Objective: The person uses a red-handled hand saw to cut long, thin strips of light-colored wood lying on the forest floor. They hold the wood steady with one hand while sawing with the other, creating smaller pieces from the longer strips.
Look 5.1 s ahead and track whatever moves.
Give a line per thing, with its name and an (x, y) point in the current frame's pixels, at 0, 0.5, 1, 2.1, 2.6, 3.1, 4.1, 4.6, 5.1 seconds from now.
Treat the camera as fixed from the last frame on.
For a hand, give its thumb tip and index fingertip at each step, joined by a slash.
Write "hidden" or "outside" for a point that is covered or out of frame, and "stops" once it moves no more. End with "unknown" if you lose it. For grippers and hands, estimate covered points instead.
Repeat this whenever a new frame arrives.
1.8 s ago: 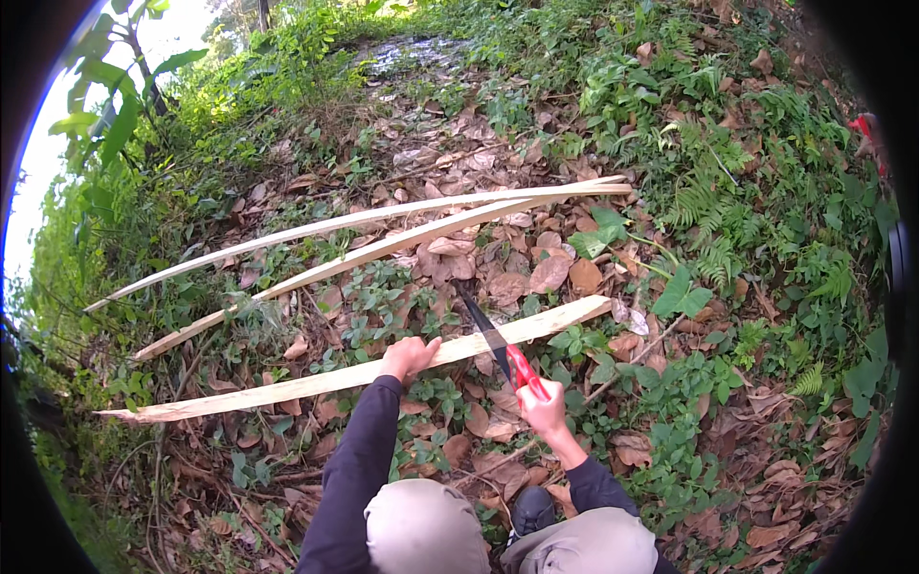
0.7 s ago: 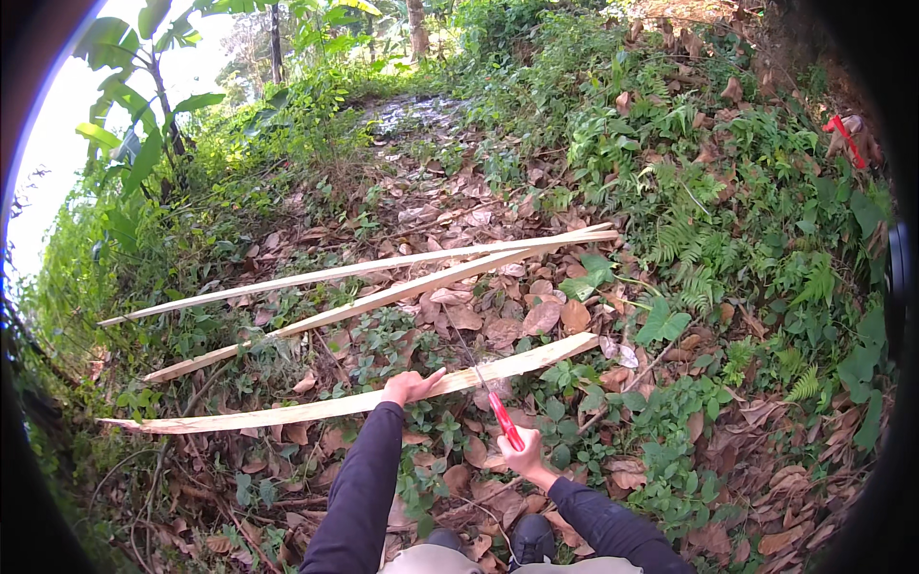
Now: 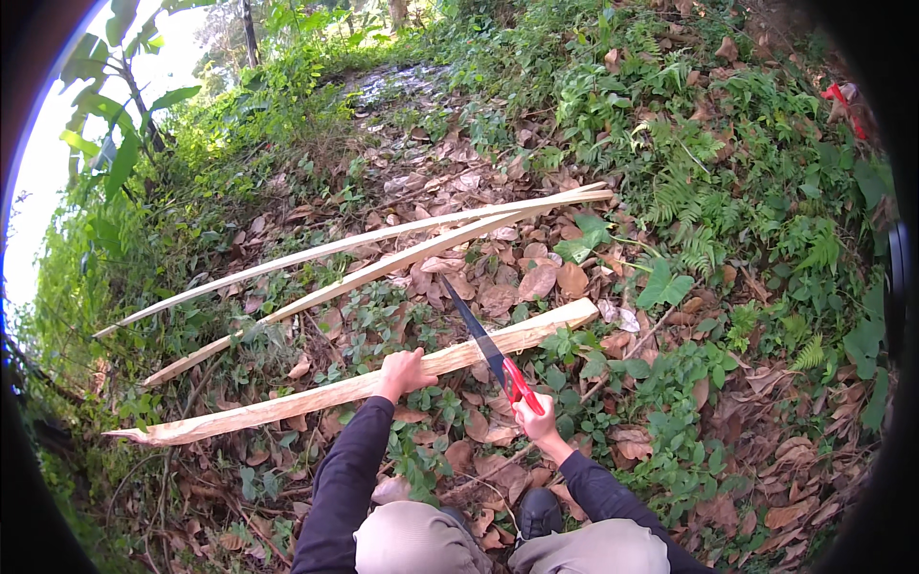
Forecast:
red-handled hand saw: (495, 356) (498, 305) (529, 193) (564, 153) (552, 158) (522, 254) (514, 343) (491, 356) (492, 363)
wide pale wood strip with pointed end: (362, 385) (308, 386) (200, 383) (200, 383) (200, 383) (200, 383) (360, 383) (356, 373) (360, 371)
right hand: (515, 402)/(520, 411) (528, 339)/(532, 348) (555, 226)/(581, 249) (670, 241)/(694, 285) (613, 254)/(650, 296) (574, 310)/(601, 329) (531, 398)/(545, 408) (510, 402)/(518, 415) (509, 416)/(514, 427)

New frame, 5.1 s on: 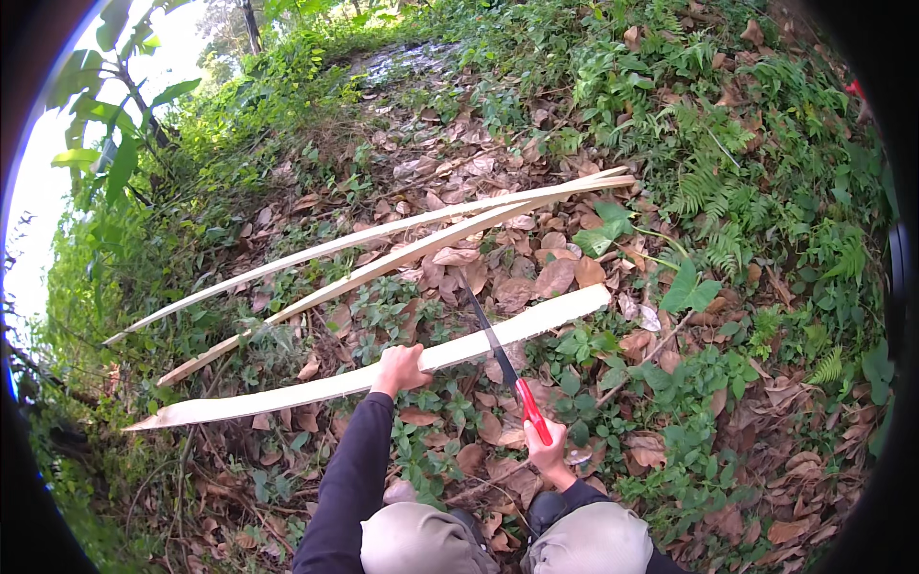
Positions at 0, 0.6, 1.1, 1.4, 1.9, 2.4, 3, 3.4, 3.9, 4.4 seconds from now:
red-handled hand saw: (507, 366) (505, 364) (506, 366) (502, 346) (507, 358) (503, 358) (507, 357) (507, 355) (499, 339) (500, 344)
wide pale wood strip with pointed end: (370, 377) (370, 380) (387, 363) (387, 357) (388, 367) (389, 367) (391, 364) (394, 363) (384, 364) (380, 365)
left hand: (427, 376)/(415, 359) (427, 379)/(416, 364) (416, 372)/(410, 366) (422, 358)/(416, 333) (411, 363)/(415, 349) (413, 363)/(416, 350) stops
right hand: (524, 422)/(528, 433) (519, 414)/(523, 426) (526, 423)/(533, 435) (519, 396)/(524, 409) (524, 410)/(528, 423) (517, 410)/(522, 421) (524, 408)/(530, 422) (521, 405)/(527, 420) (515, 392)/(520, 404) (520, 392)/(524, 404)

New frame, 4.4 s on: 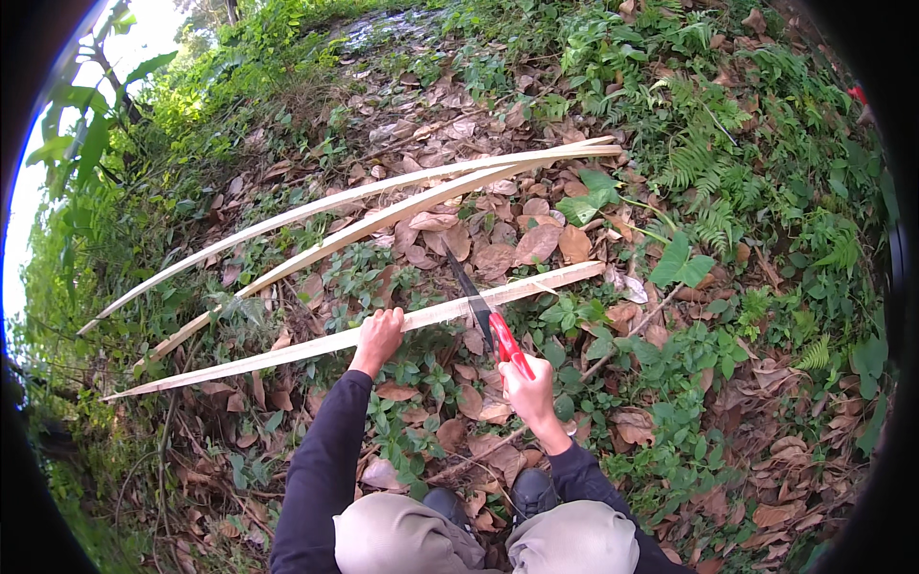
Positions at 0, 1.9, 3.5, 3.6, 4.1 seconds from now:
red-handled hand saw: (484, 313) (492, 323) (500, 332) (493, 309) (495, 322)
left hand: (396, 329)/(395, 320) (440, 330)/(406, 339) stops
right hand: (505, 364)/(509, 378) (513, 370)/(518, 382) (519, 385)/(521, 397) (514, 355)/(518, 370) (516, 373)/(516, 384)

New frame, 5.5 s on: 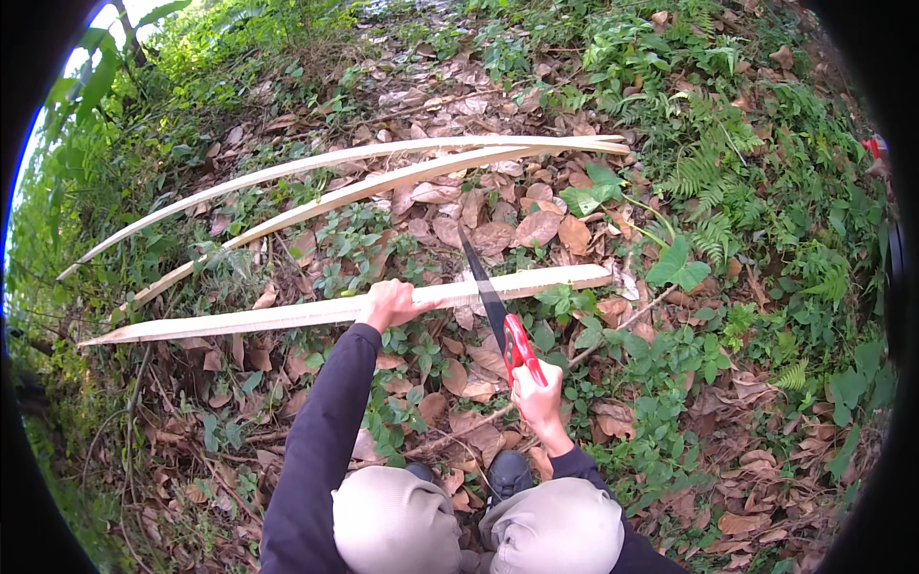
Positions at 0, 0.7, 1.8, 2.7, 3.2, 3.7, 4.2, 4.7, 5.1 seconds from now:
red-handled hand saw: (497, 313) (487, 289) (496, 304) (491, 294) (486, 283) (494, 317) (494, 304) (494, 319) (496, 321)
right hand: (516, 369)/(516, 382) (502, 338)/(502, 351) (512, 359)/(513, 372) (505, 342)/(504, 352) (497, 324)/(499, 336) (498, 371)/(502, 383) (505, 356)/(507, 369) (502, 381)/(507, 393) (506, 386)/(511, 398)

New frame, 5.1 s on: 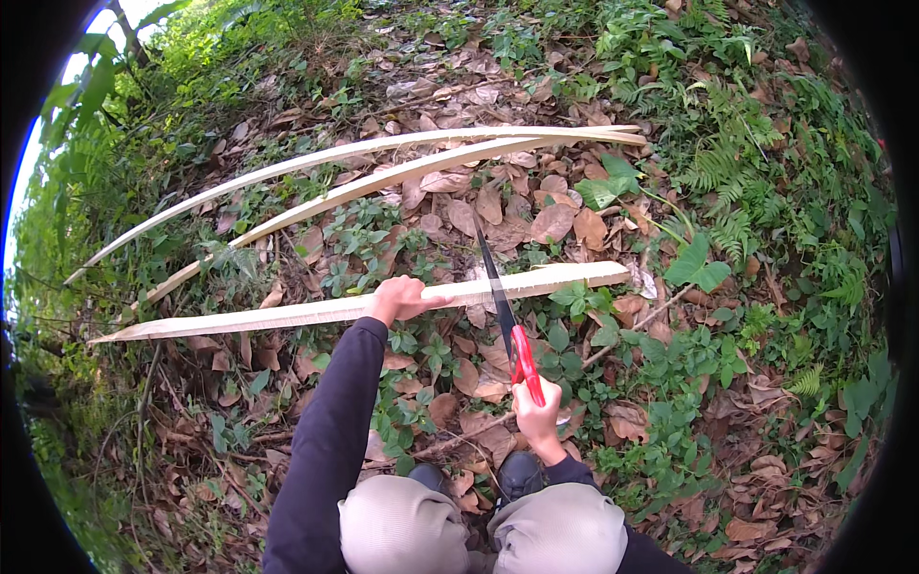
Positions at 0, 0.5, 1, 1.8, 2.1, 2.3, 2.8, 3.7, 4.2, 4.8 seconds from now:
red-handled hand saw: (507, 319) (510, 319) (503, 307) (524, 313) (520, 302) (511, 297) (512, 296) (507, 313) (544, 312) (516, 323)
wide pale wood strip with pointed end: (359, 307) (364, 304) (359, 307) (363, 318) (362, 314) (362, 313) (365, 319) (434, 308) (374, 320) (366, 327)
left hand: (449, 299)/(412, 303) (445, 297)/(407, 301) (453, 299)/(412, 304) (421, 319)/(419, 299) (424, 311)/(421, 306) (447, 315)/(423, 301) (429, 317)/(423, 309) (429, 331)/(413, 306) (460, 320)/(425, 309) (461, 322)/(427, 315)
right hand: (517, 386)/(522, 398) (528, 368)/(529, 383) (497, 366)/(504, 380) (544, 356)/(542, 374) (537, 345)/(543, 366) (513, 348)/(522, 370) (519, 349)/(525, 363) (498, 373)/(511, 383) (538, 378)/(547, 395) (525, 384)/(529, 396)

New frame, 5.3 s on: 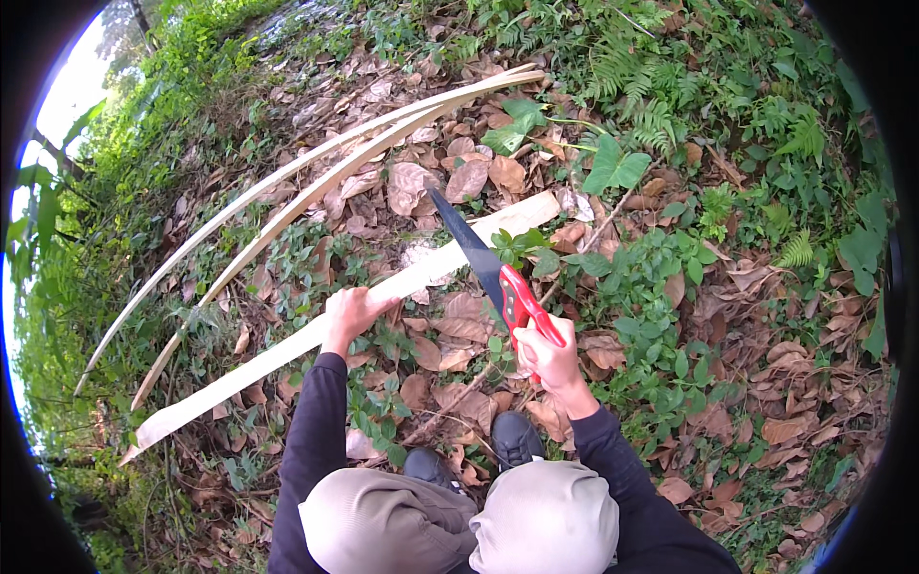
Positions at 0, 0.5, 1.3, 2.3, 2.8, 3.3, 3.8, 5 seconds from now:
red-handled hand saw: (492, 276) (501, 294) (456, 299) (420, 269) (418, 266) (409, 250) (417, 260) (493, 334)
wide pale wood strip with pointed end: (336, 323) (330, 326) (325, 327) (318, 320) stops
right hand: (515, 334)/(523, 347) (515, 355)/(523, 367) (483, 368)/(494, 378) (447, 324)/(456, 334) (444, 321)/(453, 329) (431, 302)/(439, 310) (441, 317)/(450, 325) (550, 407)/(570, 419)

